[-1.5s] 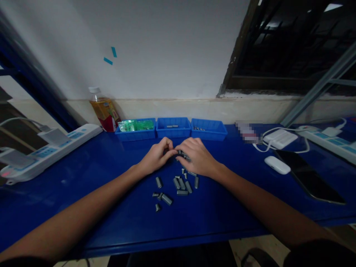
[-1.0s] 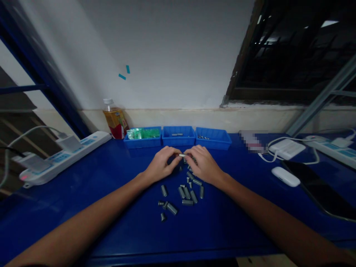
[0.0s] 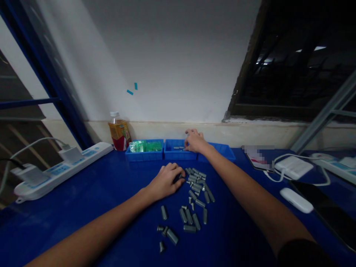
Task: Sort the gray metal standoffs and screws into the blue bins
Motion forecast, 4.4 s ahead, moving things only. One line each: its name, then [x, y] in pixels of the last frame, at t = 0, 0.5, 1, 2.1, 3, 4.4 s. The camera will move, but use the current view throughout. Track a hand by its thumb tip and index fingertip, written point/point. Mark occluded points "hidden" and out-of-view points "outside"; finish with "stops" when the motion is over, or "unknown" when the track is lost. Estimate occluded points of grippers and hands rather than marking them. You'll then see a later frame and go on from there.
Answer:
gray metal standoff: hidden [180, 175] [183, 171] [188, 176] [171, 147] [172, 148]
left hand: [183, 180]/[185, 177] [179, 177]/[183, 175] [182, 172]/[183, 173] [188, 179]/[189, 170] [189, 182]/[192, 174] [183, 175]/[186, 174]
right hand: [186, 150]/[186, 148] [187, 144]/[185, 144] [186, 167]/[186, 164] [193, 177]/[191, 180] [173, 146]/[175, 145] [197, 188]/[195, 188]

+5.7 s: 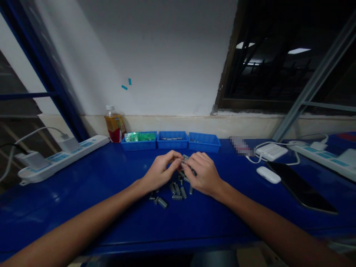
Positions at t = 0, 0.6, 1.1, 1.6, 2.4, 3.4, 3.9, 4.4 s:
gray metal standoff: hidden hidden hidden hidden [179, 151] [186, 148] [187, 146] [187, 142]
left hand: [182, 162]/[183, 161] [180, 160]/[181, 165] [173, 164]/[177, 159] [174, 167]/[174, 162] unknown
right hand: [184, 165]/[186, 169] [184, 164]/[181, 162] [199, 137]/[202, 137] [195, 145]/[198, 147] [180, 152]/[181, 151] [186, 149]/[187, 150] [186, 148]/[187, 149] [190, 141]/[189, 150]

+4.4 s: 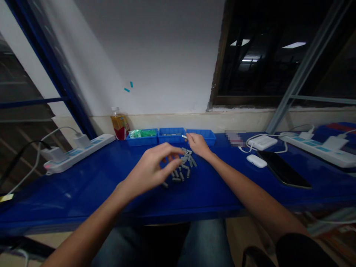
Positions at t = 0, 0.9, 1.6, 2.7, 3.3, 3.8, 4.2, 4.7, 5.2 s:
gray metal standoff: hidden [180, 147] [180, 149] [174, 148] [174, 147] [175, 146] [169, 135] hidden hidden
left hand: [177, 155]/[179, 147] [171, 135]/[170, 135] [167, 134]/[166, 132] [174, 151]/[175, 147] [173, 148]/[174, 149] [172, 147]/[173, 148] [175, 157]/[183, 152] [175, 156]/[174, 156] [171, 145]/[171, 153]
right hand: [187, 135]/[186, 143] [178, 150]/[178, 150] [178, 151]/[179, 151] [176, 147]/[177, 152] [176, 148]/[176, 150] [176, 147]/[175, 146] [172, 135]/[172, 134] [166, 131]/[169, 130] [173, 151]/[173, 151]

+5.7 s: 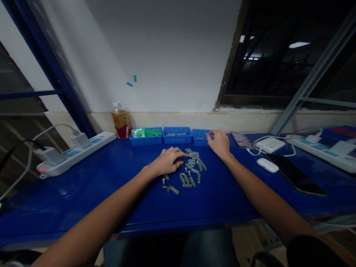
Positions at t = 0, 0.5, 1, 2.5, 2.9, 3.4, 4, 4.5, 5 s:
left hand: [182, 163]/[189, 157] [181, 165]/[181, 165] [184, 169]/[186, 170] [179, 170]/[186, 170] [178, 150]/[179, 151] [182, 156]/[184, 153] [183, 169]/[189, 171] [178, 163]/[182, 164] [178, 154]/[178, 156]
right hand: [207, 135]/[209, 136] [189, 157]/[190, 158] [189, 158]/[189, 160] [198, 138]/[200, 140] [181, 155]/[182, 151] [189, 144]/[189, 146] [209, 136]/[211, 139] [187, 145]/[189, 147] [181, 156]/[179, 155]

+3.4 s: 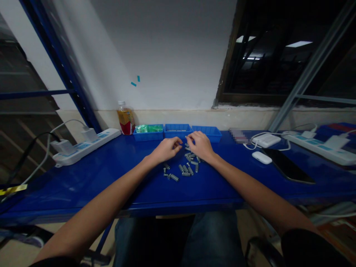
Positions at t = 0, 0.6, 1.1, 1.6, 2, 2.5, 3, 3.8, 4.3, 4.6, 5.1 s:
gray metal standoff: hidden hidden hidden hidden hidden hidden hidden [181, 141] [186, 132] [180, 128] hidden
left hand: [181, 148]/[183, 146] [182, 160]/[187, 162] [177, 155]/[181, 156] [178, 147]/[178, 148] [182, 141]/[181, 139] [182, 141]/[182, 146] [184, 157]/[186, 154] [182, 144]/[182, 141] [184, 144]/[185, 141] [185, 149]/[186, 147] [184, 150]/[183, 149]
right hand: [188, 138]/[188, 140] [207, 131]/[209, 135] [185, 139]/[188, 141] [180, 148]/[178, 147] [182, 139]/[183, 139] [184, 142]/[181, 141] [211, 131]/[212, 132] [186, 144]/[184, 143] [186, 132]/[186, 131] [182, 129]/[182, 128] [177, 126]/[178, 127]

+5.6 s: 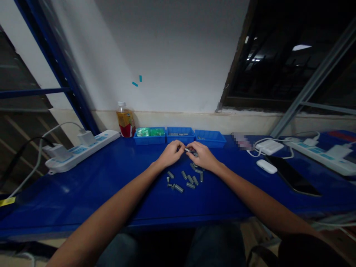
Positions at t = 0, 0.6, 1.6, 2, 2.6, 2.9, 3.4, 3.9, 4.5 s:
gray metal standoff: [187, 150] [189, 144] [176, 132] hidden hidden hidden hidden hidden hidden
gray metal standoff: hidden hidden hidden hidden hidden hidden hidden [184, 149] [192, 149]
left hand: [184, 147]/[184, 150] [187, 147]/[187, 146] [186, 154]/[186, 153] [186, 153]/[186, 153] [187, 153]/[186, 153] [187, 153]/[186, 153] [186, 154]/[187, 153] [183, 149]/[185, 149] [190, 147]/[191, 147]
right hand: [188, 153]/[186, 150] [191, 147]/[189, 144] [176, 132]/[177, 133] [180, 131]/[180, 131] [182, 131]/[183, 130] [178, 131]/[180, 132] [185, 134]/[185, 132] [181, 129]/[183, 128] [192, 150]/[191, 151]

